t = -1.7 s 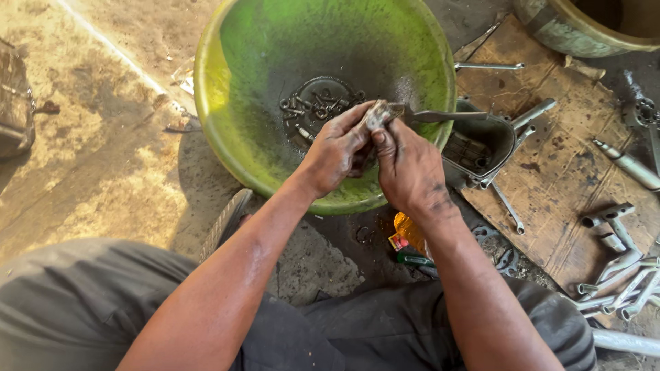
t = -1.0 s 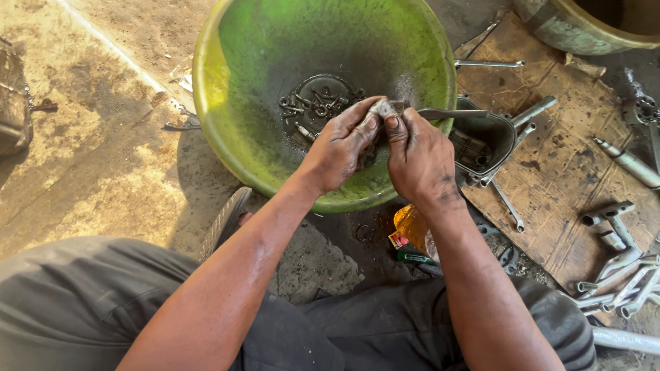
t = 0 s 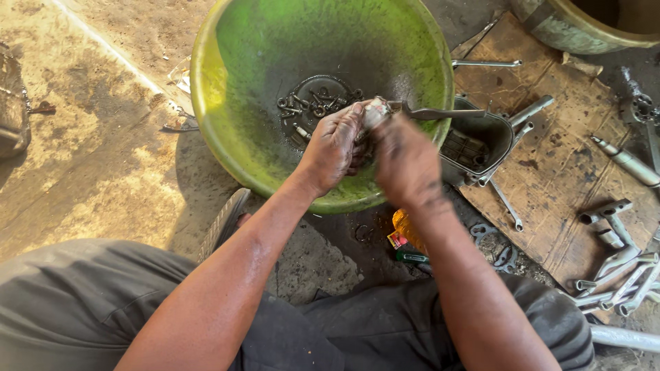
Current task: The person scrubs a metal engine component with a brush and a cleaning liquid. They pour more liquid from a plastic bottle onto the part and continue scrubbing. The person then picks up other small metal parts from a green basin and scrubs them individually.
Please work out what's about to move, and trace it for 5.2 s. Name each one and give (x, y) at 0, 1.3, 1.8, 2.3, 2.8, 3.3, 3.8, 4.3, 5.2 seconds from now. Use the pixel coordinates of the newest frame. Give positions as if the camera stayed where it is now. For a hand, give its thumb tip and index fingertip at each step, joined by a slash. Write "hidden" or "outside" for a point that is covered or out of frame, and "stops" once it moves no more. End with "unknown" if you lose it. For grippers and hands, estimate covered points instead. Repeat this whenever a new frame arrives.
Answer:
cylindrical metal engine part: (370, 120) (369, 115) (364, 115) (365, 113) (359, 117) (356, 118) (363, 128) (359, 118) (364, 122)
small piece of sandpaper: (378, 113) (408, 108) (372, 114) (369, 115) (370, 110) (371, 110) (378, 98) (364, 116) (368, 116)
left hand: (357, 105)/(378, 109) (352, 94)/(366, 123) (350, 91)/(375, 93) (352, 93)/(375, 96) (346, 96)/(368, 103) (341, 100)/(354, 130) (351, 95)/(365, 130) (348, 102)/(362, 113) (352, 108)/(359, 115)
right hand: (386, 126)/(382, 136) (413, 112)/(441, 97) (379, 130)/(397, 131) (374, 127)/(395, 127) (378, 122)/(398, 129) (372, 126)/(396, 128) (386, 108)/(384, 107) (375, 127)/(390, 128) (368, 128)/(385, 135)

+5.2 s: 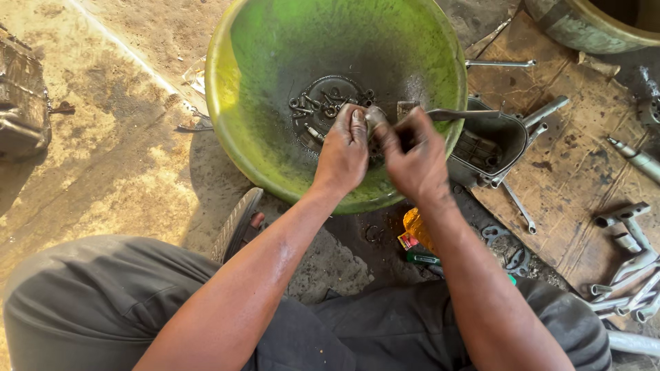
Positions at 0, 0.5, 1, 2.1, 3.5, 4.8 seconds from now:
small piece of sandpaper: (375, 118) (361, 125) (374, 117) (354, 129) (375, 122) (416, 99)
left hand: (359, 111)/(367, 117) (358, 113)/(369, 122) (351, 109)/(368, 113) (353, 118)/(364, 124) (353, 112)/(361, 137) (353, 110)/(364, 122)
right hand: (376, 130)/(393, 137) (373, 134)/(390, 138) (372, 133)/(391, 136) (371, 136)/(389, 138) (372, 133)/(393, 138) (421, 111)/(420, 129)

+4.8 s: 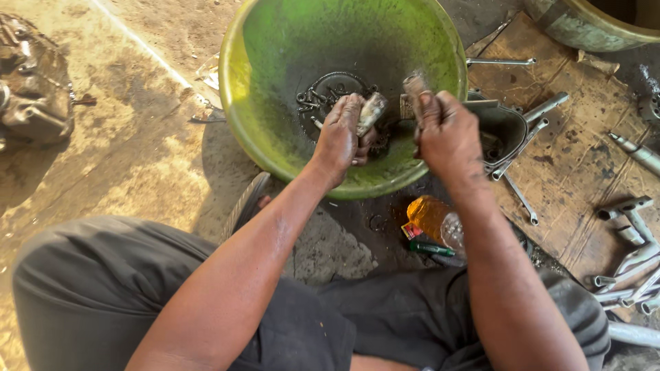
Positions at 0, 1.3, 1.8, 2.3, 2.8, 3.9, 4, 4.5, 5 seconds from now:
cylindrical metal engine part: (368, 115) (370, 117) (375, 117) (373, 118) (381, 120) (376, 115) (380, 117) (374, 113) (368, 108)
small piece of sandpaper: (416, 88) (395, 114) (411, 97) (424, 94) (399, 106) (394, 113) (396, 108) (386, 117) (423, 103)
left hand: (356, 99)/(367, 111) (360, 99)/(378, 94) (358, 107)/(360, 88) (360, 104)/(366, 100) (376, 111)/(390, 106) (386, 126)/(389, 95) (386, 130)/(393, 99) (365, 128)/(387, 84) (376, 120)/(378, 95)
right hand: (420, 98)/(420, 116) (403, 122)/(401, 121) (406, 113)/(409, 121) (419, 120)/(421, 119) (405, 117)/(404, 106) (396, 120)/(398, 111) (397, 117)/(399, 108) (392, 125)/(388, 123) (423, 113)/(416, 105)

